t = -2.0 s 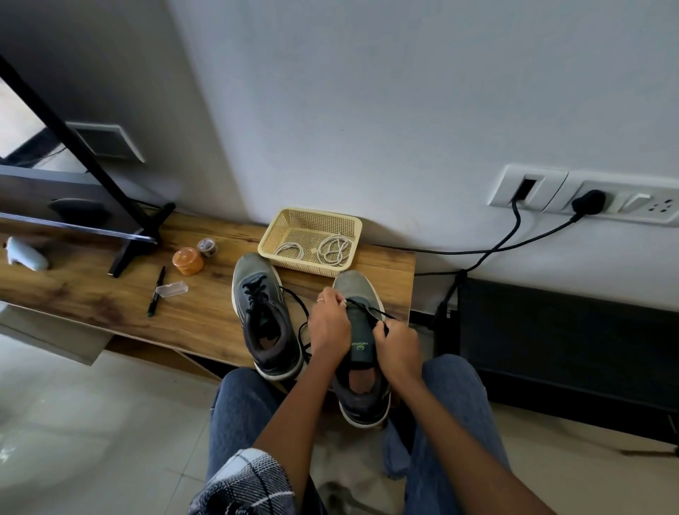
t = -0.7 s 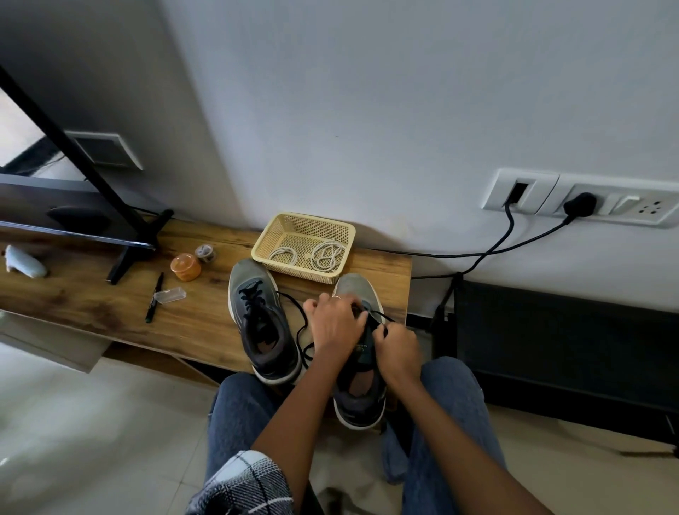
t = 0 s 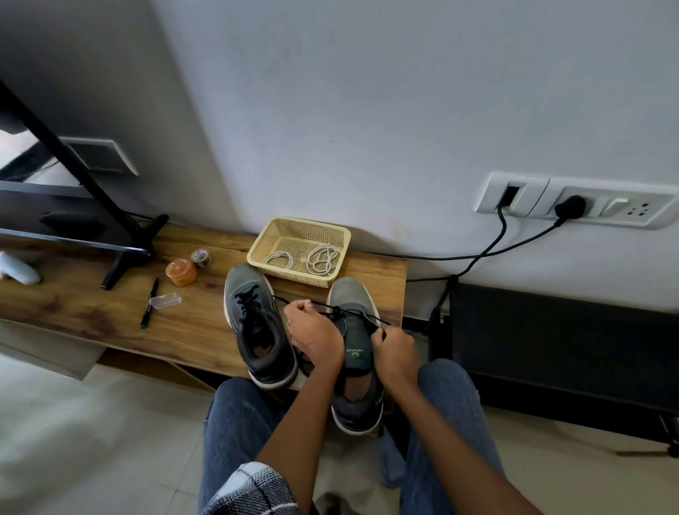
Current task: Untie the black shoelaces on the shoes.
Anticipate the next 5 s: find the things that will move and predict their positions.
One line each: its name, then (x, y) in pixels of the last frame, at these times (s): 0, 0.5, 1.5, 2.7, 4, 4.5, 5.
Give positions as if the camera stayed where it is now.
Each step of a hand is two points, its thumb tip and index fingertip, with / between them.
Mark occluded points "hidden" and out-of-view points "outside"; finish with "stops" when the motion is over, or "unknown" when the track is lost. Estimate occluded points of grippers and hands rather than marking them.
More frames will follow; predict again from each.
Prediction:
black shoelace: (345, 311) (369, 318) (364, 315) (365, 315) (365, 314) (346, 313) (306, 324)
left hand: (302, 304)/(306, 304) (356, 338)/(357, 325) (344, 314)/(345, 317) (349, 318)/(352, 317) (350, 314)/(349, 311) (310, 310)/(311, 302) (362, 340)/(358, 327)
right hand: (383, 330)/(379, 349) (378, 328)/(377, 340) (367, 332)/(366, 314) (376, 334)/(373, 319) (380, 335)/(377, 317) (383, 337)/(379, 319) (383, 340)/(378, 318)

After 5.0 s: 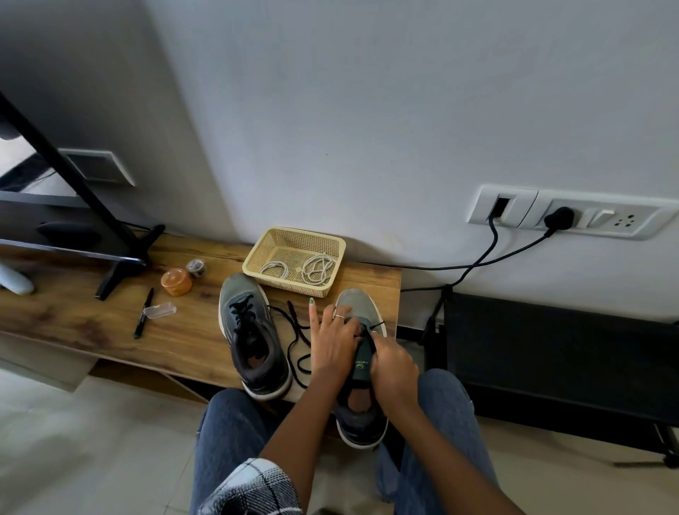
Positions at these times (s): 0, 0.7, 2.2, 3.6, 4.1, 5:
black shoelace: (300, 334) (301, 324) (325, 321) (329, 314) (324, 320) (321, 317)
left hand: (356, 350)/(353, 336) (315, 320)/(318, 316) (335, 352)/(336, 330) (329, 354)/(334, 336) (317, 349)/(319, 345) (328, 340)/(328, 327)
right hand: (377, 349)/(372, 328) (386, 345)/(382, 328) (359, 322)/(355, 326) (361, 331)/(354, 323) (354, 350)/(352, 357) (339, 328)/(346, 336)

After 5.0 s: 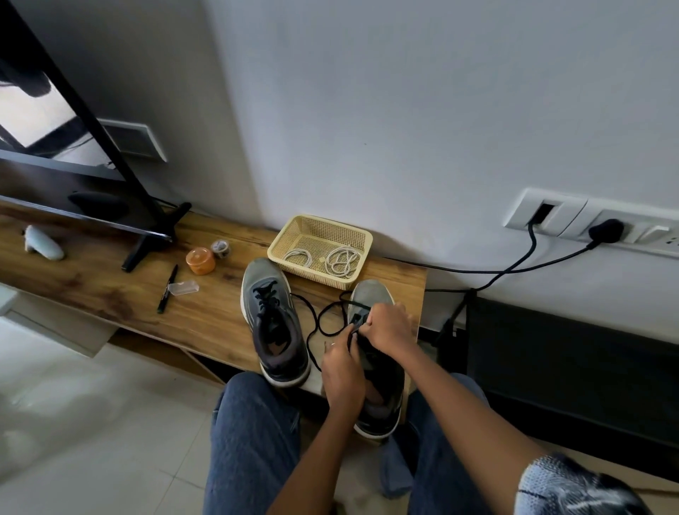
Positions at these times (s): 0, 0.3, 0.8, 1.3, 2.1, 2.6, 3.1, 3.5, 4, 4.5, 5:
right hand: (362, 322)/(370, 331) (378, 347)/(388, 356) (369, 327)/(374, 338) (372, 313)/(368, 310) (359, 345)/(366, 348) (358, 335)/(366, 339) (374, 317)/(371, 322) (375, 374)/(378, 371) (359, 325)/(370, 320) (371, 335)/(373, 337) (363, 340)/(374, 336)

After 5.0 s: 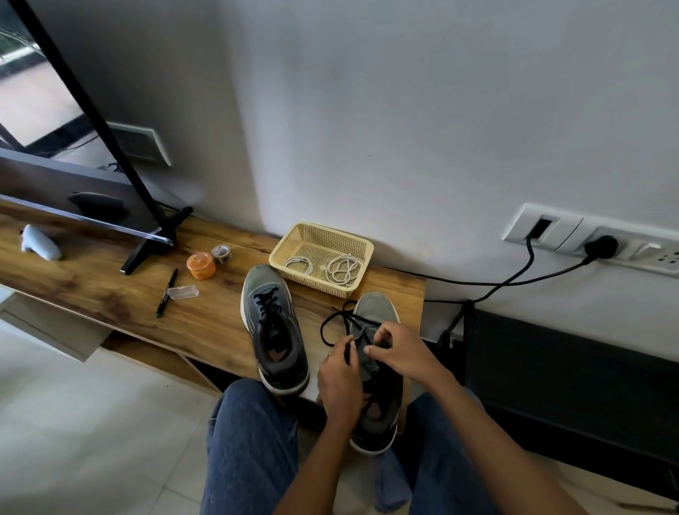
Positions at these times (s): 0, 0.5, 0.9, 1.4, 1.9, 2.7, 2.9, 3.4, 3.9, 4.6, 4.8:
grey sneaker: (377, 373) (375, 371) (376, 373) (376, 369) (372, 368) (375, 372) (379, 378) (375, 372) (374, 370) (366, 372) (344, 382)
black shoelace: (349, 319) (347, 318) (357, 322) (367, 321) (358, 308) (399, 343) (406, 383) (377, 404) (290, 377) stops
left hand: (350, 343)/(350, 335) (347, 342)/(346, 334) (346, 343)/(347, 335) (347, 340)/(348, 332) (353, 340)/(353, 332) (360, 326)/(362, 318) (365, 325)/(380, 345) (372, 394)/(363, 385) (314, 358)/(296, 335) (294, 361)/(287, 363) (295, 368)/(289, 368)
right hand: (364, 348)/(375, 345) (365, 347)/(373, 352) (375, 374)/(387, 372) (371, 362)/(374, 365) (375, 326)/(375, 320) (394, 321)/(392, 309) (398, 322)/(399, 312) (378, 388)/(376, 378) (333, 426)/(354, 405) (351, 442)/(351, 407) (338, 466)/(331, 430)

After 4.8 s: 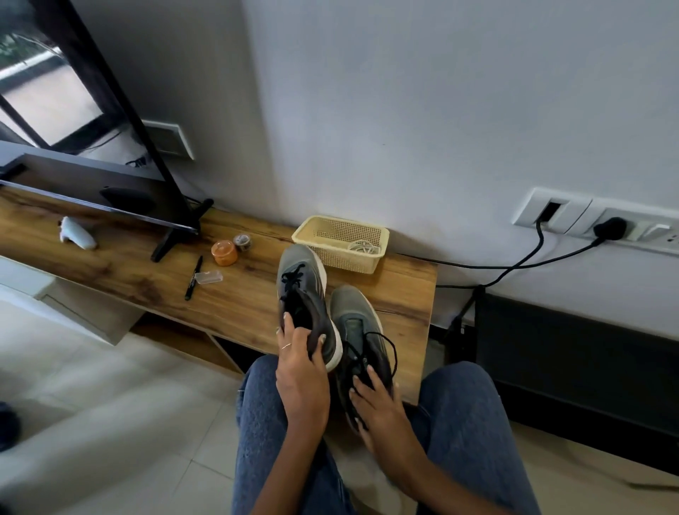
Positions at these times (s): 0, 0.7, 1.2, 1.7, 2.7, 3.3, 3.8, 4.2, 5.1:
grey sneaker: (363, 355) (283, 291) (321, 321) stops
grey sneaker: (307, 305) (319, 289) (389, 323) (388, 346) (390, 352) stops
black shoelace: (293, 280) (293, 280) (293, 280) (293, 280) (402, 328) (402, 332) (398, 333) (400, 323) (400, 330)
left hand: (319, 340)/(313, 340) (333, 333)/(329, 328) (398, 378)/(399, 372) (401, 437)/(398, 407) (385, 336)/(382, 335) (327, 310)/(328, 305) (319, 330)/(305, 303) (395, 346)/(402, 339) (374, 331)/(376, 334)
right hand: (357, 433)/(351, 400) (320, 363)/(325, 328) (413, 319)/(397, 320) (396, 366)/(395, 352) (418, 329)/(415, 327) (461, 302)/(457, 301) (434, 350)/(431, 323) (397, 343)/(400, 333) (413, 347)/(413, 348)

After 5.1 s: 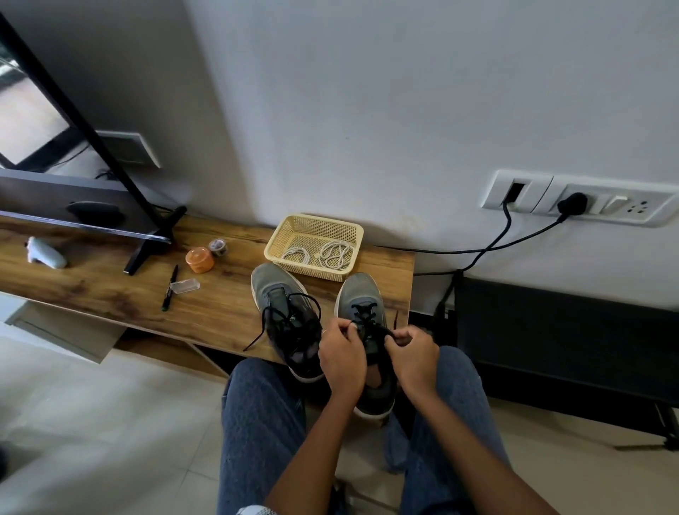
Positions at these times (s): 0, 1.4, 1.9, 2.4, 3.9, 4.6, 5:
black shoelace: (367, 322) (369, 327) (384, 332) (380, 331) (376, 323) stops
left hand: (350, 324)/(352, 327) (362, 327)/(361, 310) (375, 336)/(375, 342) (338, 324)/(340, 324) (367, 330)/(365, 333) stops

